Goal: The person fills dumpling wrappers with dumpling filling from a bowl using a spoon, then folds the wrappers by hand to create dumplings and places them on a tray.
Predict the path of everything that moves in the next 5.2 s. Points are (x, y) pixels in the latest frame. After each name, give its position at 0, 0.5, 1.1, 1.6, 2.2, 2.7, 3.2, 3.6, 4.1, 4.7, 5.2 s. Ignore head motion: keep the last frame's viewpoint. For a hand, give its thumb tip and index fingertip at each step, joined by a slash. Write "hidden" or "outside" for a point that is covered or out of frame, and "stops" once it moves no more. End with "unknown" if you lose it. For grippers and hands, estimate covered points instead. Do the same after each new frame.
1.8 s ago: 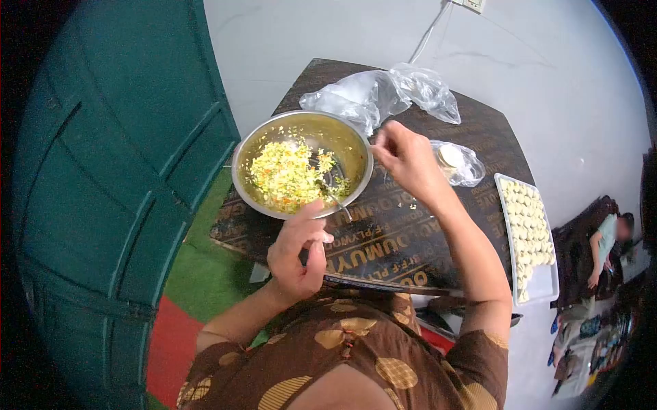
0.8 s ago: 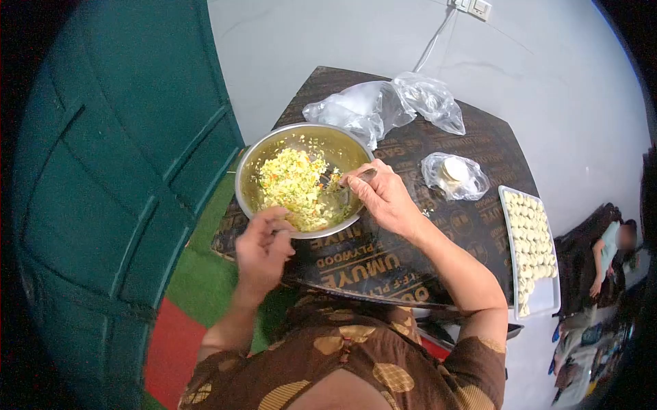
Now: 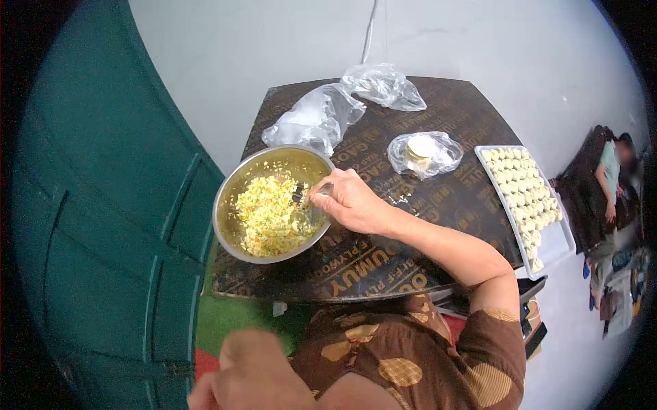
metal spoon: (311, 195) (299, 190) (280, 169) (299, 163) (265, 260) (296, 167) (276, 184) (262, 178) (284, 160) (306, 193) (301, 185)
left hand: outside (267, 270)/(266, 253) (216, 238)/(232, 236) (216, 238)/(233, 235) (218, 237)/(235, 235) (219, 236)/(233, 236) (220, 236)/(234, 236) (222, 238)/(235, 236) (221, 234)/(235, 236) (228, 235)/(239, 237) (230, 231)/(239, 234)
right hand: (312, 199)/(312, 199) (305, 179)/(310, 190) (287, 159)/(291, 165) (310, 147)/(313, 152) (281, 270)/(282, 266) (306, 159)/(311, 159) (283, 159)/(286, 169) (267, 165)/(271, 170) (297, 146)/(298, 153) (303, 178)/(319, 187) (313, 179)/(313, 181)

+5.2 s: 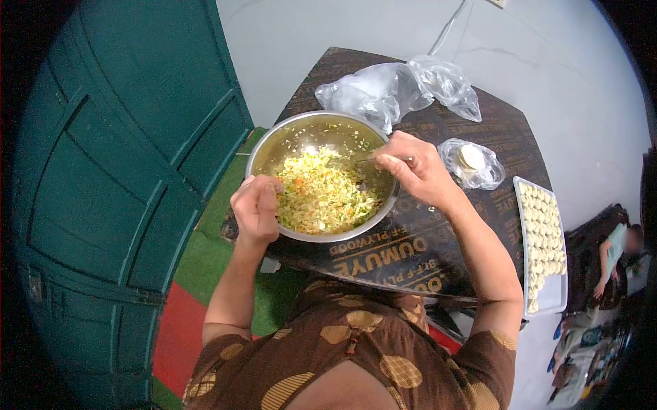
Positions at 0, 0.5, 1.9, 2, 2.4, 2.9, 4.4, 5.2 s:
metal spoon: (370, 161) (383, 156) (375, 158) stops
round dumpling wrapper: (472, 156) (472, 156) (471, 156) (471, 157) (470, 157) (461, 175) (431, 216) (431, 215)
left hand: (267, 185)/(274, 191) (280, 190)/(285, 192) (438, 220)/(439, 218) (438, 219)/(438, 217) (438, 219)/(438, 217) (433, 206)/(437, 174) (431, 205)/(431, 201) (431, 205)/(430, 201)
right hand: (381, 159)/(376, 159) (396, 154)/(394, 144) (483, 157)/(484, 159) (482, 157)/(483, 159) (482, 158)/(484, 156) (466, 174)/(465, 157) (541, 280)/(524, 381) (512, 297)/outside

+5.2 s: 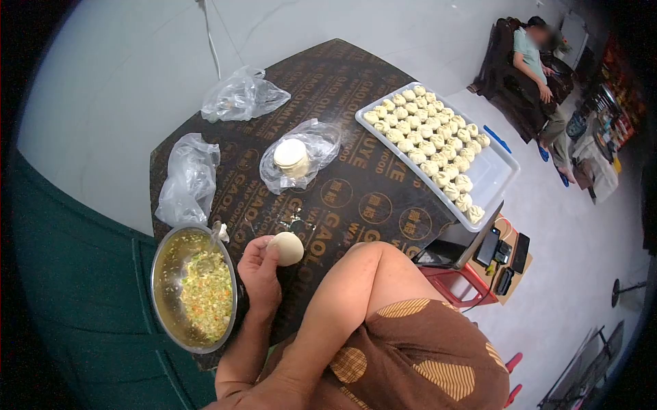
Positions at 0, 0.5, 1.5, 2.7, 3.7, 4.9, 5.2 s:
right hand: outside outside (264, 195)/(272, 204) (241, 221)/(240, 221) (279, 221)/(285, 220) (277, 229)/(281, 225) (278, 228)/(285, 225)

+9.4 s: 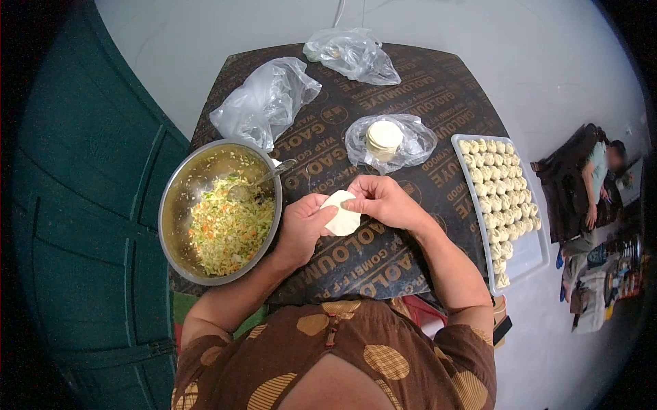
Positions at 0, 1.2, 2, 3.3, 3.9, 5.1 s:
left hand: (332, 207)/(337, 203) (338, 212)/(343, 206) (328, 207)/(333, 204) (335, 209)/(344, 209) (324, 203)/(336, 205) (343, 218)/(349, 213)

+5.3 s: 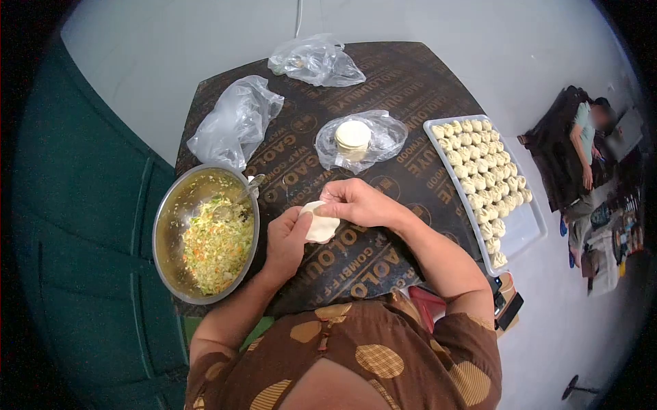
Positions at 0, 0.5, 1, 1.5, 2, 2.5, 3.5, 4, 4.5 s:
metal spoon: (244, 195) (244, 195) (244, 195) (245, 193) (234, 187) (242, 186) (251, 203) (230, 194) (215, 239)
round dumpling wrapper: (319, 221) (314, 219) (317, 222) (315, 296) (167, 268) (175, 256) (169, 254) (182, 245) (187, 238)
left hand: (309, 216)/(318, 214) (298, 208)/(312, 209) (320, 222)/(324, 214) (311, 293)/(319, 292) (158, 267)/(162, 253) (168, 254)/(170, 241) (157, 252)/(164, 239) (167, 245)/(177, 227) (173, 241)/(177, 217)
right hand: (320, 211)/(327, 210) (323, 215)/(329, 213) (323, 209)/(327, 208) (269, 191)/(263, 174) (227, 200)/(226, 196) (238, 186)/(237, 183) (260, 186)/(253, 197) (242, 183)/(232, 191) (237, 271)/(213, 269)

